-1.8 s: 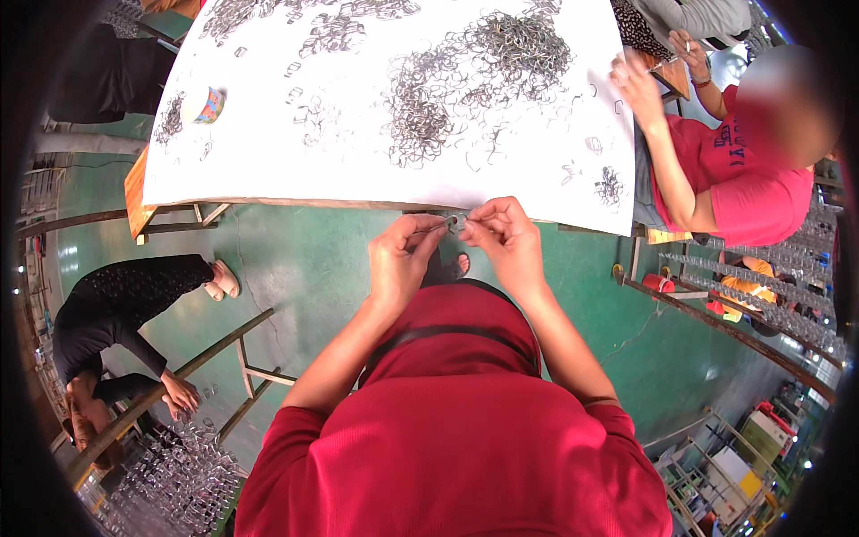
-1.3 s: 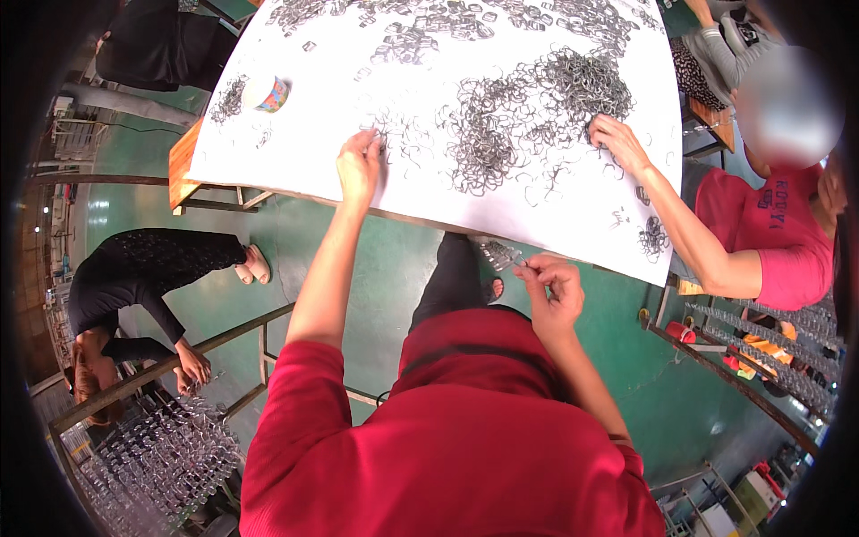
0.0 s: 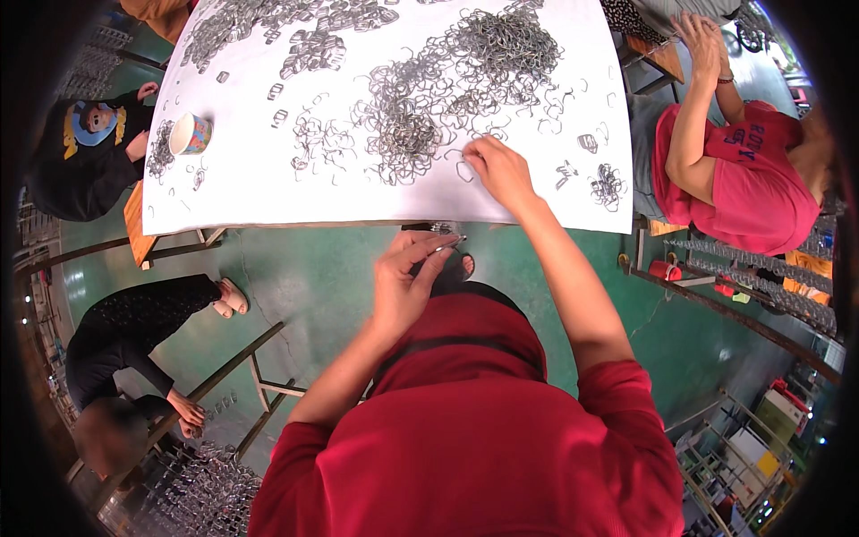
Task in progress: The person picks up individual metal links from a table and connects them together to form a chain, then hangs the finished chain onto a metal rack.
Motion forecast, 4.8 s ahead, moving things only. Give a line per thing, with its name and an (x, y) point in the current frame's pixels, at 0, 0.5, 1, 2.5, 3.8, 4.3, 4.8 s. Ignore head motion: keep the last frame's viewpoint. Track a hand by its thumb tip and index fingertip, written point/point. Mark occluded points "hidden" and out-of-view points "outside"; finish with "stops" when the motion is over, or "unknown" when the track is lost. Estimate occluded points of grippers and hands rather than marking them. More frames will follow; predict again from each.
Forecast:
long metal link chain: (446, 232) (446, 235) (448, 234) (448, 231) (464, 237) stops
left hand: (444, 253)/(451, 238) (445, 254)/(451, 240) (443, 242)/(441, 227) (442, 233)/(444, 222) (456, 257)/(459, 245) (455, 250)/(454, 239) (431, 222)/(436, 210)
right hand: (470, 158)/(471, 154) (460, 140)/(461, 137) (488, 224)/(498, 213) (461, 242)/(472, 240) (500, 134)/(503, 133) (512, 210)/(526, 185) (491, 261)/(521, 254)

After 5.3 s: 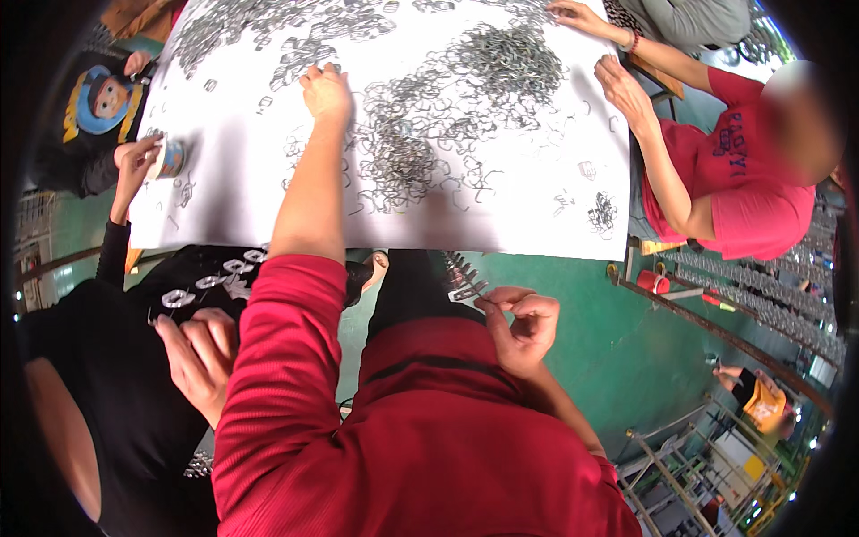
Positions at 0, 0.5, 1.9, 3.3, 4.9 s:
left hand: (340, 75)/(330, 71) (399, 121)/(387, 110) (454, 285)/(455, 274) (401, 201)/(399, 194) (454, 289)/(462, 276)
right hand: (486, 306)/(516, 305) (478, 291)/(501, 289) (473, 166)/(475, 162) (486, 301)/(516, 298) (502, 235)/(503, 223)

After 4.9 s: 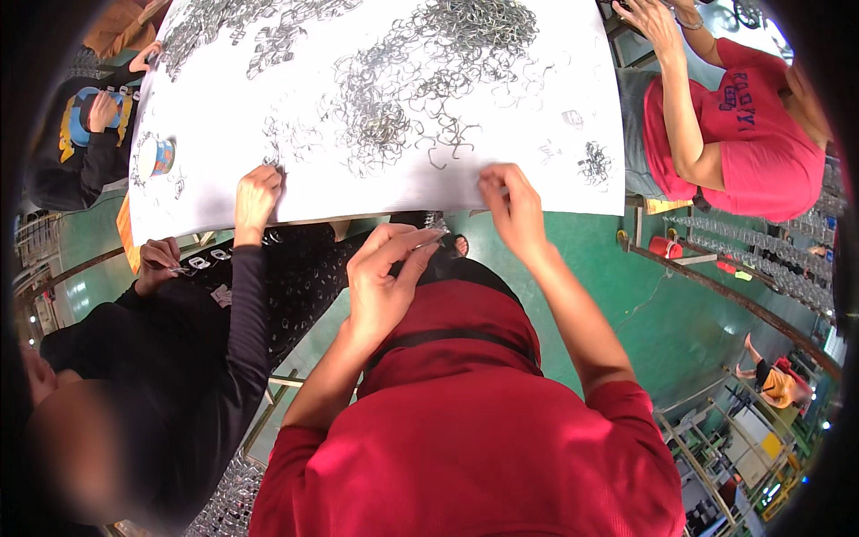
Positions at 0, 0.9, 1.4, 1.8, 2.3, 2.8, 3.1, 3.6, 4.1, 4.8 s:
long metal link chain: (436, 226) (431, 226) (427, 226) (428, 228) (417, 228) (427, 230) (425, 227) (420, 222) (427, 229) (444, 241)
right hand: (482, 190)/(482, 178) (469, 139)/(447, 133) (459, 114)/(443, 106) (458, 111)/(449, 109) (468, 117)/(464, 114) (444, 96)/(441, 81) (452, 67)/(445, 55) (478, 114)/(476, 113) (477, 116)/(478, 116) (466, 239)/(494, 226)

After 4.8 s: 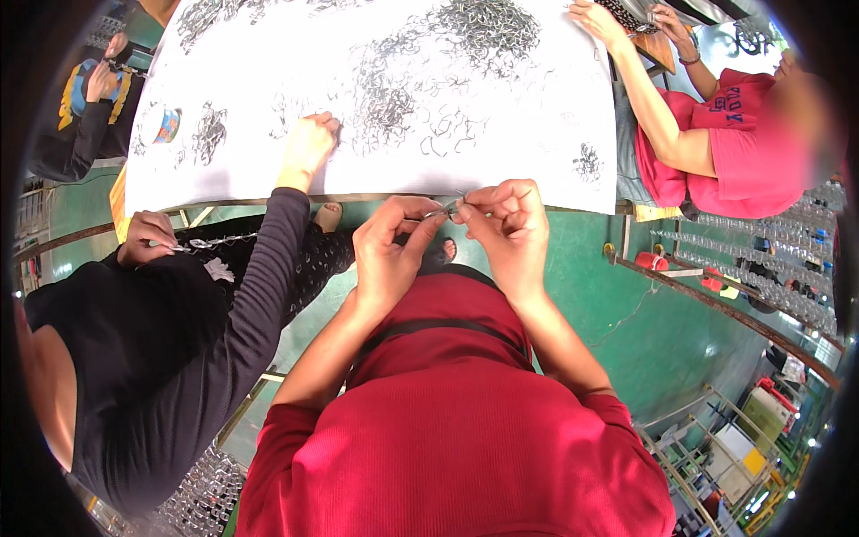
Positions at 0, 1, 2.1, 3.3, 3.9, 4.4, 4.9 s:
long metal link chain: (446, 212) (427, 269) (435, 210) (444, 237) (444, 220) (498, 221) (521, 248)
curved wire hook: hidden hidden hidden hidden (511, 138) (596, 246) hidden
left hand: (434, 220)/(430, 207) (378, 2)/outside (452, 221)/(458, 201) (446, 251)/(454, 236) (468, 251)/(480, 235) (547, 254)/(547, 240) (635, 249)/(645, 249)
right hand: (467, 211)/(495, 197) (462, 238)/(497, 243) (468, 230)/(494, 233) (483, 124)/(481, 119) (514, 142)/(511, 146) (599, 258)/(595, 254) (649, 356)/(652, 353)

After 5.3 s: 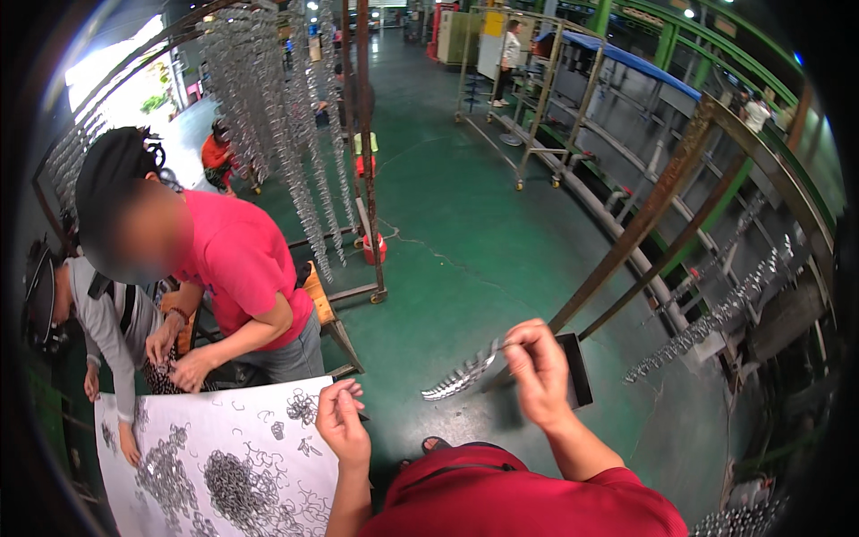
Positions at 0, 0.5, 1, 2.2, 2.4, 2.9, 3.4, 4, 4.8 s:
long metal link chain: (460, 376) (582, 370) (676, 359) (701, 316) (667, 350) stops
short metal link chain: hidden hidden hidden hidden hidden hidden (601, 387) (599, 412) (420, 343)
left hand: (343, 393)/(350, 382) (377, 376)/(386, 369) (445, 348)/(453, 344) (462, 322)/(468, 319) (464, 325)/(470, 320) (456, 331)/(461, 327) (454, 339)/(460, 336) (445, 351)/(452, 348) (344, 368)/(351, 361)
right hand: (508, 348)/(509, 345) (674, 316)/(671, 319) (785, 296)/(782, 295) (813, 246)/(813, 239) (820, 264)/(818, 260) (616, 408)/(616, 410) (604, 388)/(605, 389) (603, 415)/(603, 415) (433, 345)/(435, 341)

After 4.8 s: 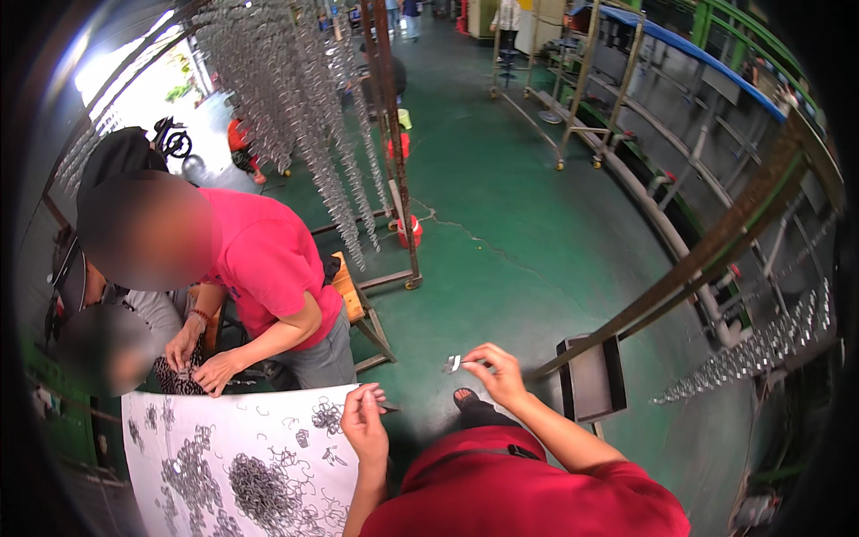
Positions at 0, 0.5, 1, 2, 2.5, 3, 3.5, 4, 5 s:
short metal link chain: (452, 362) (389, 393) (382, 457) (333, 521) (352, 515) (369, 520) outside outside outside
flat metal buckle link: hidden hidden hidden outside outside (357, 527) hidden hidden hidden
left hand: (368, 394)/(375, 386) (319, 451)/(353, 436) (333, 518)/(328, 518) outside outside (364, 527)/(344, 527) outside outside outside
right hand: (466, 365)/(469, 361) (397, 393)/(394, 389) (387, 449)/(380, 447) (341, 513)/(330, 514) (354, 511)/(352, 507) (363, 513)/(360, 509) (356, 518)/(349, 519) (334, 519)/(331, 516) outside

